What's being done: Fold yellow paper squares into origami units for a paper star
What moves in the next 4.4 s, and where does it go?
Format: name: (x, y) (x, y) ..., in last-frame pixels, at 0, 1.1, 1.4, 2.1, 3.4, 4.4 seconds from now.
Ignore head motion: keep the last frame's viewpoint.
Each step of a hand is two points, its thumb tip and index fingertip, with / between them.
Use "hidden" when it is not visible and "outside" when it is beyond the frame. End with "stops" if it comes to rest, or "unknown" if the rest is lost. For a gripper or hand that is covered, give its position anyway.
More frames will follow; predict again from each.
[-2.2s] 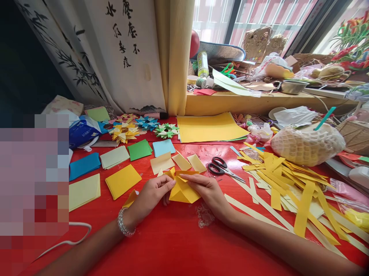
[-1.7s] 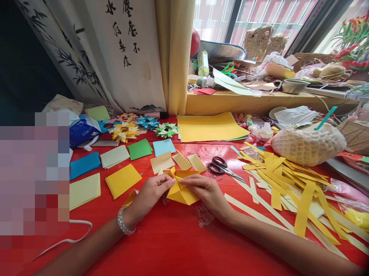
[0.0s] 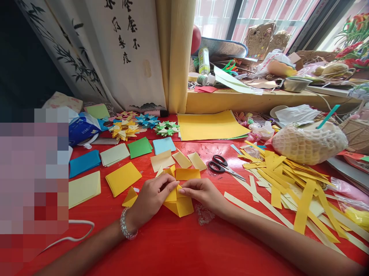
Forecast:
bright yellow origami paper unit: (179, 202) (183, 199) (184, 199) (183, 203) (183, 176) (183, 180)
left hand: (177, 182)/(176, 188) (179, 183)/(178, 189) (179, 183)/(178, 189) (179, 183)/(177, 190) (169, 172)/(168, 178) (177, 180)/(174, 176)
right hand: (179, 190)/(178, 195) (183, 183)/(181, 189) (184, 182)/(181, 188) (181, 187)/(185, 193) (185, 181)/(183, 172) (185, 179)/(190, 189)

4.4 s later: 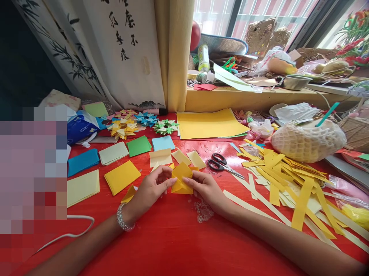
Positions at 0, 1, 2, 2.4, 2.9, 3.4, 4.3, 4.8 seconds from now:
bright yellow origami paper unit: (182, 179) (182, 182) (184, 189) (184, 193) (181, 184) (179, 184) (174, 181) (175, 201)
left hand: (176, 178)/(173, 175) (175, 175)/(178, 169) (172, 181)/(181, 179) (177, 182)/(179, 179) (171, 176)/(176, 177) (175, 177)/(176, 177) (167, 172)/(175, 172) (180, 188)/(182, 167)
right hand: (184, 177)/(189, 187) (187, 174)/(182, 183) (189, 174)/(182, 174) (184, 179)/(181, 180) (185, 177)/(185, 171) (184, 178)/(182, 175) (183, 184)/(175, 182) (181, 184)/(182, 184)

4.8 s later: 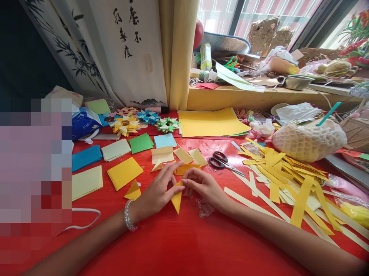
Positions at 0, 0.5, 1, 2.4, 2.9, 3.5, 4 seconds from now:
bright yellow origami paper unit: (177, 196) (177, 187) (179, 185) (182, 174) stops
left hand: (182, 184)/(185, 164) (182, 183)/(183, 172) (180, 178)/(179, 184) (177, 176)/(180, 175) (175, 178)/(179, 179) (177, 176)/(180, 174) (175, 177)/(182, 175)
right hand: (184, 179)/(184, 180) (183, 180)/(184, 183) (182, 181)/(184, 186) (189, 171)/(188, 169) (190, 172)/(188, 174) stops

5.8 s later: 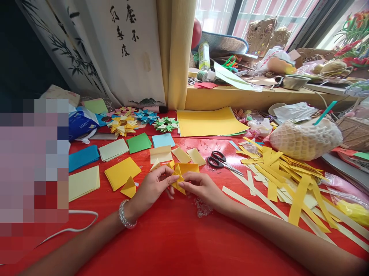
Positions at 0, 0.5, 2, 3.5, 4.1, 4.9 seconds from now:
bright yellow origami paper unit: (179, 182) (178, 183) (177, 179) (173, 191) (174, 193) hidden
pale yellow creased paper square: hidden hidden hidden hidden (162, 154) (189, 171)
left hand: (179, 175)/(175, 179) (179, 176)/(171, 188) (180, 179)/(183, 180) (179, 182)/(170, 195) (156, 157)/(158, 156) (174, 179)/(178, 171)
right hand: (180, 181)/(181, 189) (179, 187)/(187, 199) (178, 183)/(179, 195) (178, 190)/(182, 200) (178, 185)/(184, 202) (185, 176)/(180, 180)

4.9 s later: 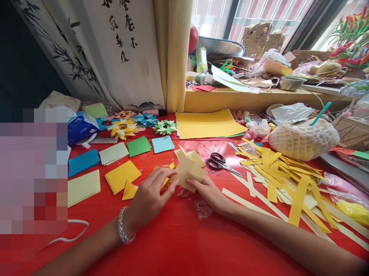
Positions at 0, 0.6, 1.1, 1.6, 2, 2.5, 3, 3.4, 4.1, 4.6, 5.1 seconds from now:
pale yellow creased paper square: (188, 174) (182, 182) (182, 184) (184, 185) (184, 186) (185, 187) (182, 192) (183, 184) (188, 176) (184, 184) (183, 192)
left hand: (174, 182)/(177, 174) (170, 176)/(168, 168) (169, 181)/(175, 178) (173, 192)/(184, 185) (172, 191)/(182, 185) (174, 192)/(182, 187) (178, 180)/(176, 185) (178, 179)/(176, 181) (172, 174)/(175, 176) (178, 181)/(176, 189) (175, 177)/(179, 175)
right hand: (185, 179)/(180, 183) (188, 173)/(179, 172) (187, 172)/(179, 174) (188, 173)/(180, 175) (186, 175)/(181, 180) (183, 182)/(178, 173) (180, 189)/(176, 172) (183, 182)/(179, 185) (188, 174)/(183, 174) (183, 182)/(179, 181) (187, 177)/(179, 173)

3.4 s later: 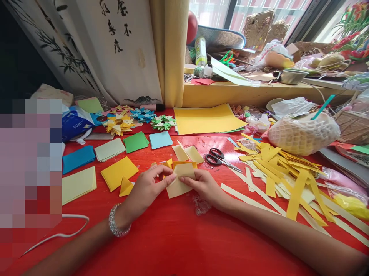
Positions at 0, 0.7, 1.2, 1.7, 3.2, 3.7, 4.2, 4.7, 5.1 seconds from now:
pale yellow creased paper square: (180, 180) (186, 171) (182, 180) (181, 188) (180, 189) (180, 194) (181, 198) (179, 197) (175, 177)
left hand: (175, 174)/(174, 177) (169, 170)/(172, 172) (175, 177)/(174, 185) (173, 173)/(177, 171) (172, 176)/(175, 177) (173, 179)/(176, 178) (175, 179)/(174, 184) (176, 177)/(174, 184) (164, 162)/(164, 168)
right hand: (181, 177)/(177, 181) (186, 170)/(181, 170) (181, 178)/(177, 177) (185, 173)/(177, 168) (180, 177)/(176, 184) (179, 179)/(177, 190) (177, 184)/(177, 193) (177, 183)/(187, 196) (190, 162)/(184, 172)

